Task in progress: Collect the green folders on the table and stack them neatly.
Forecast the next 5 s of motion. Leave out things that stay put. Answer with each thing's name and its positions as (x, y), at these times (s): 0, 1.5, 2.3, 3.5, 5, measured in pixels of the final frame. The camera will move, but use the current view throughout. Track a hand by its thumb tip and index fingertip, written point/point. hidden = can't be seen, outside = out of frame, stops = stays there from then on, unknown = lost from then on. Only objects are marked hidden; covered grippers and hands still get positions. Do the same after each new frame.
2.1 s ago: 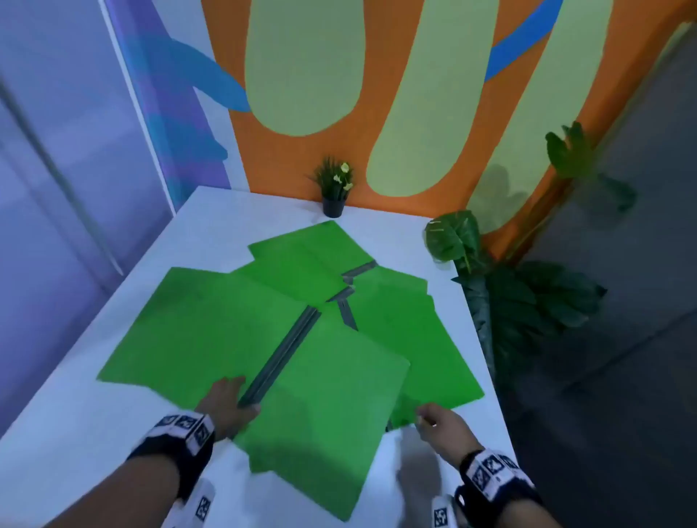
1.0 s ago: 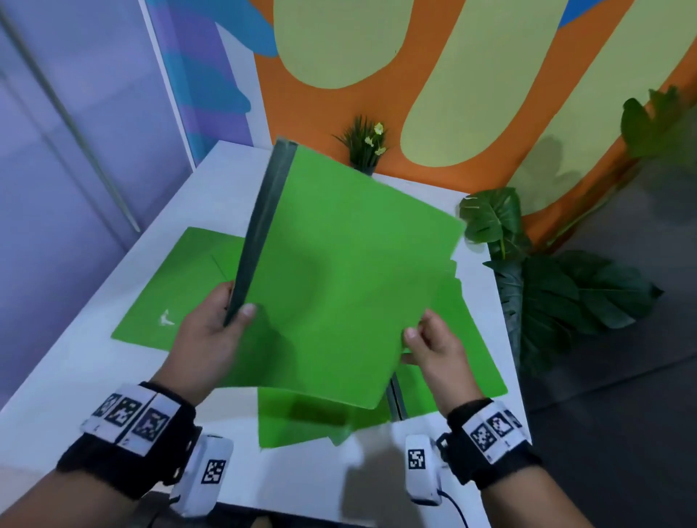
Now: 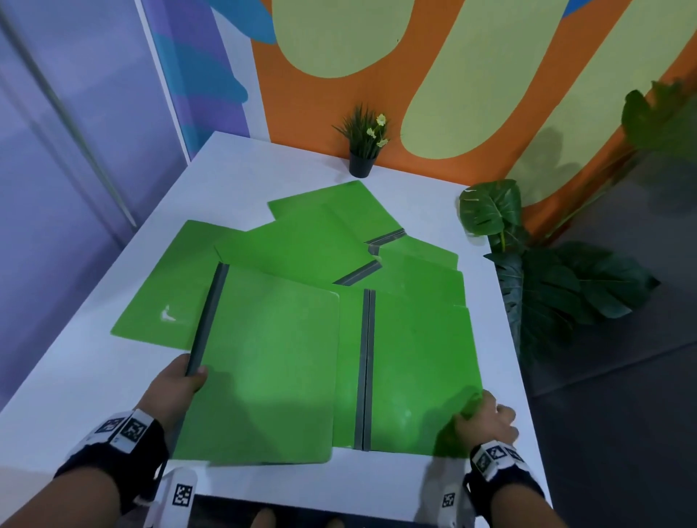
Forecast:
green folder with grey spine: (267, 365) (224, 238) hidden hidden hidden
green folder with grey spine: (387, 368) (332, 304) (244, 333) hidden hidden
green folder with grey spine: (321, 256) (321, 256) (349, 281) (315, 254) (370, 320)
green folder with grey spine: (174, 288) (174, 288) (174, 288) (174, 288) (244, 330)
left hand: (204, 370)/(205, 369) (268, 306)/(242, 272) (188, 332)/(191, 326) (234, 235)/(235, 238) (230, 363)/(219, 341)
right hand: (460, 419)/(479, 401) (403, 329)/(403, 307) (397, 334)/(417, 312) (411, 228)/(403, 201) (417, 338)/(445, 327)

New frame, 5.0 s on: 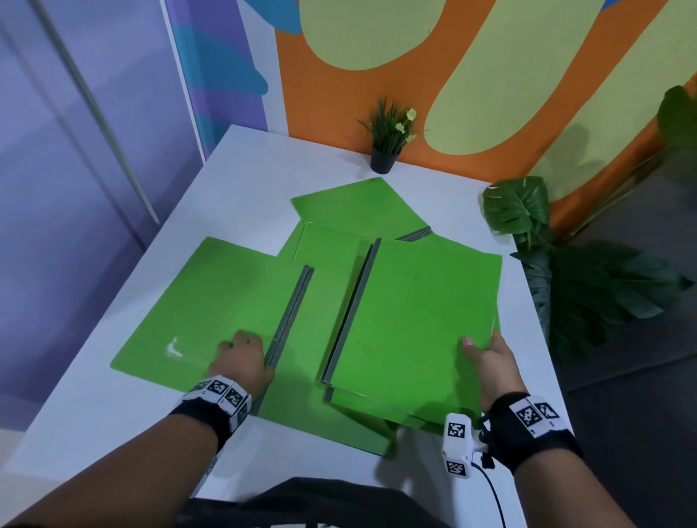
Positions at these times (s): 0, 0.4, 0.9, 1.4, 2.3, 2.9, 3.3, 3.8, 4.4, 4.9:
green folder with grey spine: (419, 323) (426, 319) (384, 301) (337, 333) (293, 357) (256, 283) hidden hidden hidden hidden
green folder with grey spine: (278, 332) (272, 309) (273, 270) hidden hidden hidden hidden hidden hidden hidden
green folder with grey spine: (493, 303) (493, 303) (493, 303) (493, 303) (408, 300) (411, 212) (333, 300) (341, 308) (295, 320) (380, 348)
green folder with grey spine: (359, 209) (359, 209) (359, 209) (359, 209) (359, 209) (359, 209) (359, 209) (359, 209) (402, 322) (241, 315)
green folder with grey spine: hidden hidden hidden hidden hidden hidden (472, 324) (472, 324) (411, 269) (234, 457)
left hand: (266, 366)/(252, 343) (250, 322)/(263, 302) (240, 287)/(246, 251) (273, 343)/(262, 314) (228, 358)/(227, 355) (192, 292)/(193, 283) (260, 281)/(273, 292) (290, 297)/(279, 287) (241, 313)/(229, 306) (307, 318)/(307, 321)
right hand: (460, 341)/(485, 329) (474, 339)/(488, 330) (440, 331)/(463, 314) (405, 335)/(413, 317) (492, 352)/(496, 341) (489, 268)/(493, 240) (394, 333)/(408, 292) (421, 322)/(425, 303) (397, 381)/(381, 362) (431, 356)/(442, 339)

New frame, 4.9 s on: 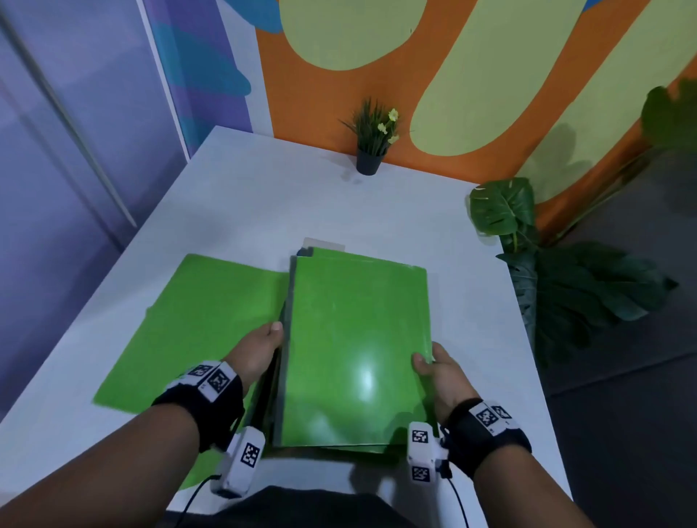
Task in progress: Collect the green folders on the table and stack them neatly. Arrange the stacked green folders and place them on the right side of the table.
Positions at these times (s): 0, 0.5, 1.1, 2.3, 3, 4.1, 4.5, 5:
green folder with grey spine: (354, 354) (375, 361) (368, 348) hidden hidden hidden hidden hidden
green folder with grey spine: (212, 321) (251, 335) (196, 209) (386, 361) (382, 351) hidden hidden hidden
green folder with grey spine: (202, 468) (202, 468) (202, 468) (248, 347) (228, 333) (333, 374) (360, 270) (354, 311)
left hand: (281, 323)/(284, 326) (236, 372)/(229, 344) (135, 236)/(123, 183) (237, 362)/(221, 339) (200, 342)/(226, 299) (267, 375)/(258, 341) (279, 291)/(273, 255) (300, 286)/(266, 222)
right hand: (410, 361)/(422, 343) (432, 373)/(442, 359) (433, 357)/(432, 342) (443, 368)/(439, 356) (439, 362)/(433, 347) (385, 376)/(389, 368) (413, 315)/(420, 280) (430, 303)/(479, 234)

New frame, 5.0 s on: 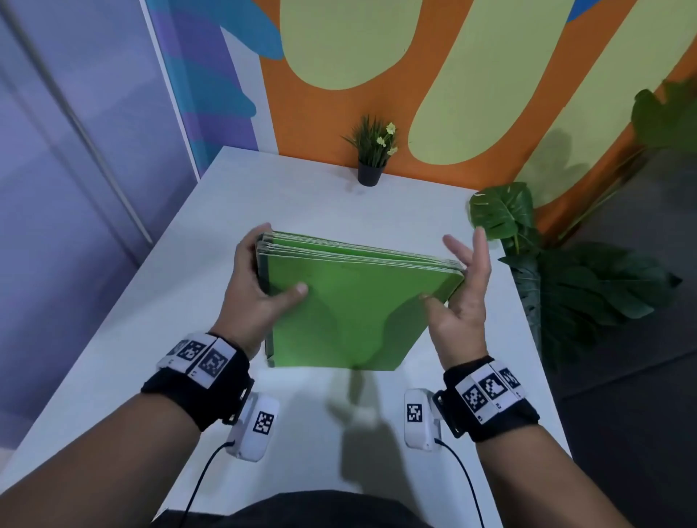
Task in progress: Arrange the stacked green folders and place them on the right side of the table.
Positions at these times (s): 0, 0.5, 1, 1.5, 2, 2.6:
green folder with grey spine: (354, 307) (350, 309) (348, 311) (332, 251) (332, 245) (416, 237)
left hand: (305, 289)/(272, 231) (281, 300)/(270, 238) (295, 301)/(289, 261) (268, 239)/(261, 218) (285, 276)/(278, 263) (295, 304)/(285, 291)
right hand: (429, 302)/(470, 234) (428, 308)/(457, 263) (419, 312)/(424, 271) (409, 309)/(404, 297) (422, 289)/(415, 280) (422, 289)/(425, 287)

